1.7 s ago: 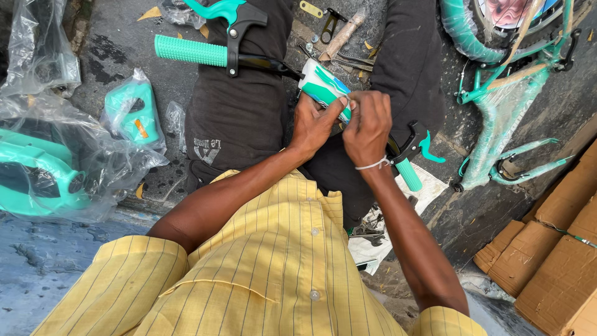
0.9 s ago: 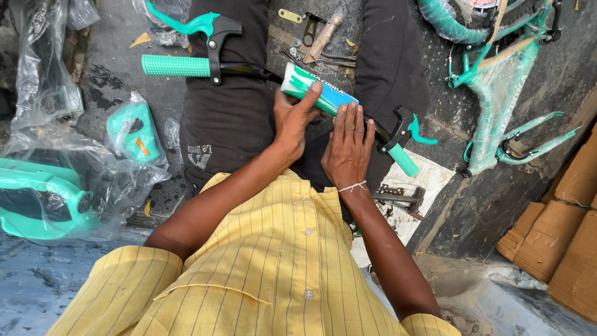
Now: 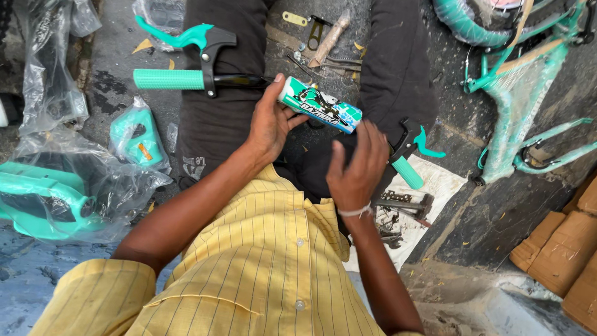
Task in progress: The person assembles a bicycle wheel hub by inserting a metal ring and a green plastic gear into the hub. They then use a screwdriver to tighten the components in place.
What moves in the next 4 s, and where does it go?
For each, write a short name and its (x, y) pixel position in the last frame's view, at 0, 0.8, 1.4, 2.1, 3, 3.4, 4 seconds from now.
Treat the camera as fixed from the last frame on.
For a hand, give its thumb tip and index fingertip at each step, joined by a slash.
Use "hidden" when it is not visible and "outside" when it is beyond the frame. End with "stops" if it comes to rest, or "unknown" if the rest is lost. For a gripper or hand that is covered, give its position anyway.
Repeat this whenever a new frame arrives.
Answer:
handlebar with teal grips and printed pad: (320, 105) (313, 97) (329, 100) (353, 108) (488, 266) stops
left hand: (277, 78)/(298, 84) (285, 77)/(300, 70) (216, 114)/(228, 117) (222, 214)/(226, 208) unknown
right hand: (337, 140)/(361, 121) (308, 110)/(317, 91) (451, 130)/(463, 126) (383, 201)/(389, 207) (443, 256)/(428, 254) (397, 202)/(397, 197) unknown

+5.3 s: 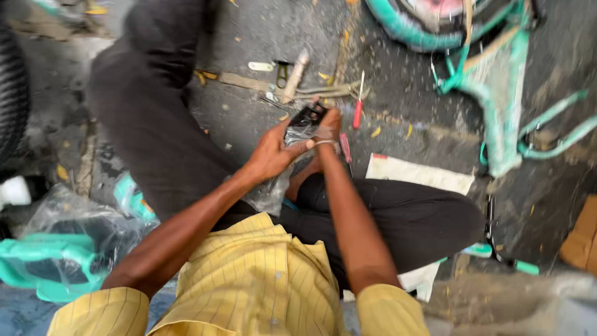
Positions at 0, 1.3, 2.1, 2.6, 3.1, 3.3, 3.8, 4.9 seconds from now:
long clear plastic bag: (291, 149) (288, 109) (314, 96) (331, 101) (317, 143) (308, 154) (302, 159) (149, 60)
black bent metal bracket: (312, 114) (252, 71) (271, 75) (282, 87) (286, 91) (286, 90) (297, 95) (313, 69)
black slotted metal bracket: (300, 119) (238, 79) (260, 88) (265, 93) (273, 95) (271, 91) (283, 91) (265, 75)
left hand: (309, 141)/(301, 127) (264, 92)/(276, 92) (261, 82)/(273, 89) (253, 80)/(259, 88) (308, 123)/(319, 122) (300, 133)/(304, 132) (281, 133)/(281, 134) (183, 113)/(187, 102)
right hand: (318, 90)/(319, 106) (312, 107)/(312, 116) (337, 108)/(343, 130) (348, 106)/(356, 124) (327, 142)/(325, 159) (333, 119)/(339, 122) (314, 125)/(315, 134) (357, 129)/(353, 126)

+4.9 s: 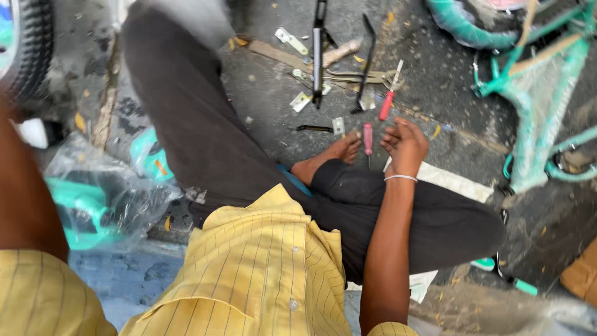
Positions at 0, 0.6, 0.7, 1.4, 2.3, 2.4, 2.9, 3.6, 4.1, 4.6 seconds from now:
long clear plastic bag: (191, 19) (116, 37) stops
black plastic training wheel: hidden hidden hidden hidden hidden outside outside (293, 76) (267, 51) (228, 32)
black plastic training wheel: hidden outside outside outside outside outside (404, 105) (408, 98) stops
teal star-shaped hub cap: hidden outside outside outside outside outside (409, 105) (412, 99) stops
left hand: (222, 82)/(226, 70) (139, 105)/(128, 97) (146, 90)/(123, 74) (119, 65)/(94, 40) unknown
right hand: (399, 120)/(394, 117) (305, 121)/(312, 116) (305, 124)/(312, 121) (302, 125)/(308, 119) outside outside (392, 111)/(403, 108) (311, 99)/(318, 87) (320, 77)/(306, 71) (309, 70)/(310, 64)

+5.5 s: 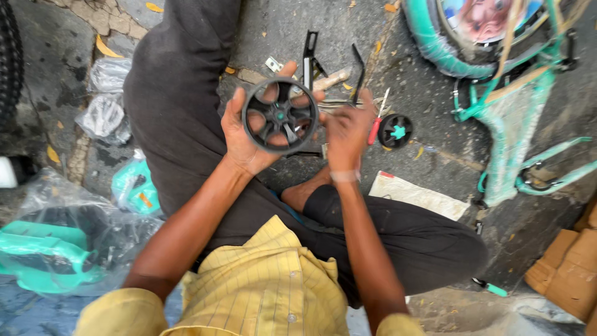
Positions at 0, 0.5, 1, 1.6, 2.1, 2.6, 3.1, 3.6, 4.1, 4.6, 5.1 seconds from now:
black bent metal bracket: (359, 73) (359, 73) (359, 73) (359, 73) (359, 73) (359, 73) (359, 73) (359, 73) (366, 73) (355, 84) (355, 84)
black plastic training wheel: (281, 116) (322, 169) (307, 128) (267, 49) stops
black plastic training wheel: (396, 132) (396, 132) (396, 132) (396, 132) (439, 140) (412, 175) (365, 140) (300, 82) (293, 82) (292, 86) (291, 88)
teal star-shaped hub cap: (398, 133) (398, 133) (398, 133) (398, 133) hidden hidden hidden hidden hidden hidden (273, 75)
thin metal rod: (328, 114) (358, 209) (439, 214) (518, 218) (478, 195) (419, 183) (469, 182) hidden hidden hidden (389, 161)
left hand: (235, 89)/(296, 65) (295, 128)/(346, 126) (287, 102)/(314, 101) (368, 119)/(379, 95) (444, 110)/(457, 121) (404, 131)/(436, 144) (352, 109)/(373, 120) (315, 99)/(292, 72) (307, 103)/(295, 74) (294, 90)/(289, 70) (306, 79)/(301, 77)
right hand: (328, 120)/(358, 94) (382, 229)/(393, 215) (435, 218)/(429, 208) (564, 220)/(570, 214) (529, 203)/(528, 207) (454, 207)/(458, 199) (472, 200)/(475, 194) (374, 128)/(380, 126) (349, 103)/(354, 107) (383, 139)/(380, 139) (358, 124)/(361, 123)

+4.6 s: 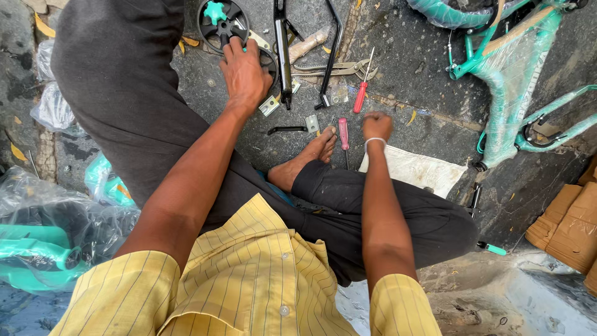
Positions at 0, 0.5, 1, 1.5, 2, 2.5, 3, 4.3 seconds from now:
small clear packet of washers: (340, 92) (340, 92) (342, 90) (309, 136) (315, 136) (317, 133) (316, 130) (300, 109)
left hand: (262, 71)/(254, 49) (272, 59)/(266, 58) (302, 110)/(303, 112) (305, 116)/(310, 116) (310, 124)/(312, 121) (308, 131)/(310, 128) (307, 118)/(311, 116) (298, 108)/(290, 112)
right hand: (370, 112)/(367, 111) (342, 97)/(345, 96) (337, 94)/(338, 93) (326, 130)/(333, 111) (323, 127)/(324, 123) (322, 124)/(328, 128) (326, 125)/(332, 108) (310, 106)/(305, 107)

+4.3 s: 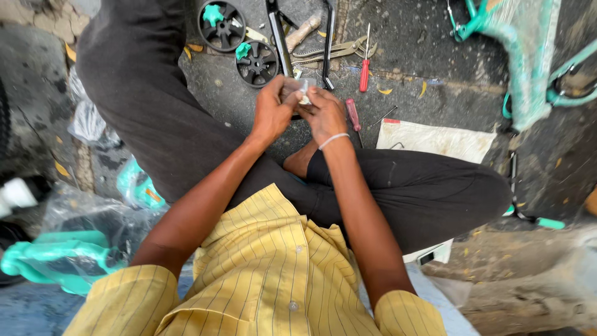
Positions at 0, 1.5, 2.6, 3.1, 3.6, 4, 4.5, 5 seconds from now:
black bent metal bracket: (328, 42) (328, 42) (409, 63) (360, 154) (360, 139) (367, 153) (347, 170) (316, 201)
black plastic training wheel: (257, 63) (257, 63) (271, 41) (303, 62) (337, 69) (356, 60) (351, 48) (370, 170)
teal star-shaped hub cap: (243, 50) (248, 36) (227, 46) stops
small clear packet of washers: (300, 91) hidden (233, 76) stops
left hand: (300, 92)/(293, 97) (251, 50)/(239, 28) (289, 50)/(264, 11) (276, 33)/(315, 32) (335, 58)/(346, 18) (361, 108)/(358, 13) (368, 144)/(371, 129) (335, 188)/(371, 142)
right hand: (315, 90)/(310, 92) (355, 60)/(357, 58) (424, 52)/(400, 47) (365, 144)/(348, 113) (363, 129)/(348, 117) (367, 139)/(345, 130) (366, 135)/(337, 141) (376, 206)/(384, 166)

